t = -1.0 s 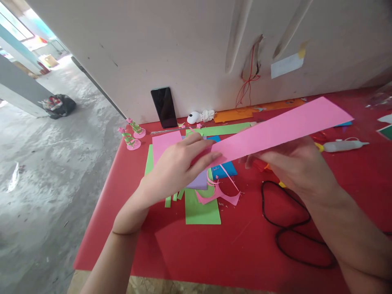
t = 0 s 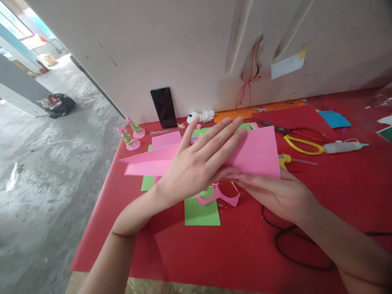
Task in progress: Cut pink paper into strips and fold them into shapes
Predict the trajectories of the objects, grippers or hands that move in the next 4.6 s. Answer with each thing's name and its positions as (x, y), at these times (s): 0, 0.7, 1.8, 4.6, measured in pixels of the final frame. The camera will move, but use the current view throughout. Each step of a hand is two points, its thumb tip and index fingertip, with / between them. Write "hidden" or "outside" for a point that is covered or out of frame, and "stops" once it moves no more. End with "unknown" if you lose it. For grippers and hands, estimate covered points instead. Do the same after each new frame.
long folded pink paper strip: (236, 154) (226, 163) (231, 196) (170, 114)
left hand: (240, 170)/(245, 135) (222, 165)/(230, 157) (143, 201)/(141, 211) (168, 104)/(170, 116)

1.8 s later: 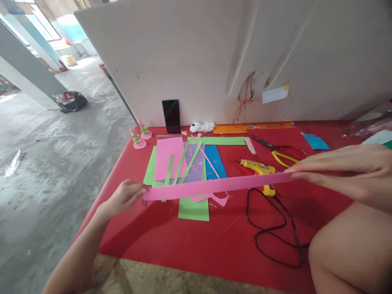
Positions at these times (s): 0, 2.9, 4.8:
long folded pink paper strip: (217, 185) (179, 122) (168, 113)
left hand: (149, 186)/(145, 196) (178, 114)/(178, 123) (207, 154)/(196, 170)

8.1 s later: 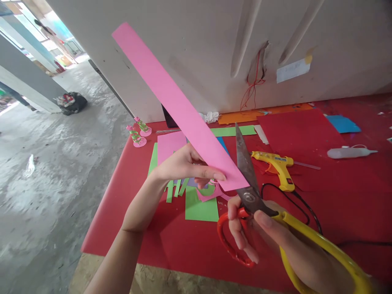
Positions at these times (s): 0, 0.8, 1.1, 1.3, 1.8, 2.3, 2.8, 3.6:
long folded pink paper strip: (180, 110) (188, 95) (176, 99) (189, 109) (188, 108) (189, 108) (192, 111) (200, 101)
left hand: (229, 182)/(214, 185) (214, 150)/(210, 163) (215, 158)/(214, 167) (217, 160)/(215, 171) (218, 161)/(214, 175) (214, 157)/(212, 170) (226, 173)/(212, 182) (220, 148)/(218, 155)

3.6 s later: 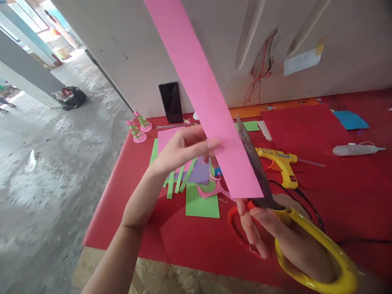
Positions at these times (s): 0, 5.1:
long folded pink paper strip: (203, 91) (190, 115)
scissors with red and yellow handles: (269, 203) (259, 195)
left hand: (225, 143)/(222, 150) (185, 112)/(188, 111)
right hand: (244, 200)/(242, 227) (236, 219)/(216, 200)

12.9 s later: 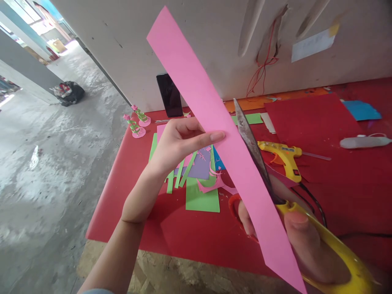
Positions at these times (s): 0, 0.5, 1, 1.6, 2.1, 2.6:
long folded pink paper strip: (231, 147) (232, 149) (232, 153) (230, 149) (241, 158) (250, 165)
scissors with red and yellow handles: hidden (276, 200) (275, 198) (274, 197) (287, 195) (297, 199)
left hand: (226, 133)/(222, 139) (227, 140)/(227, 139) (228, 140)/(227, 140) (220, 115)/(218, 111) (222, 128)/(208, 136) (230, 140)/(221, 145)

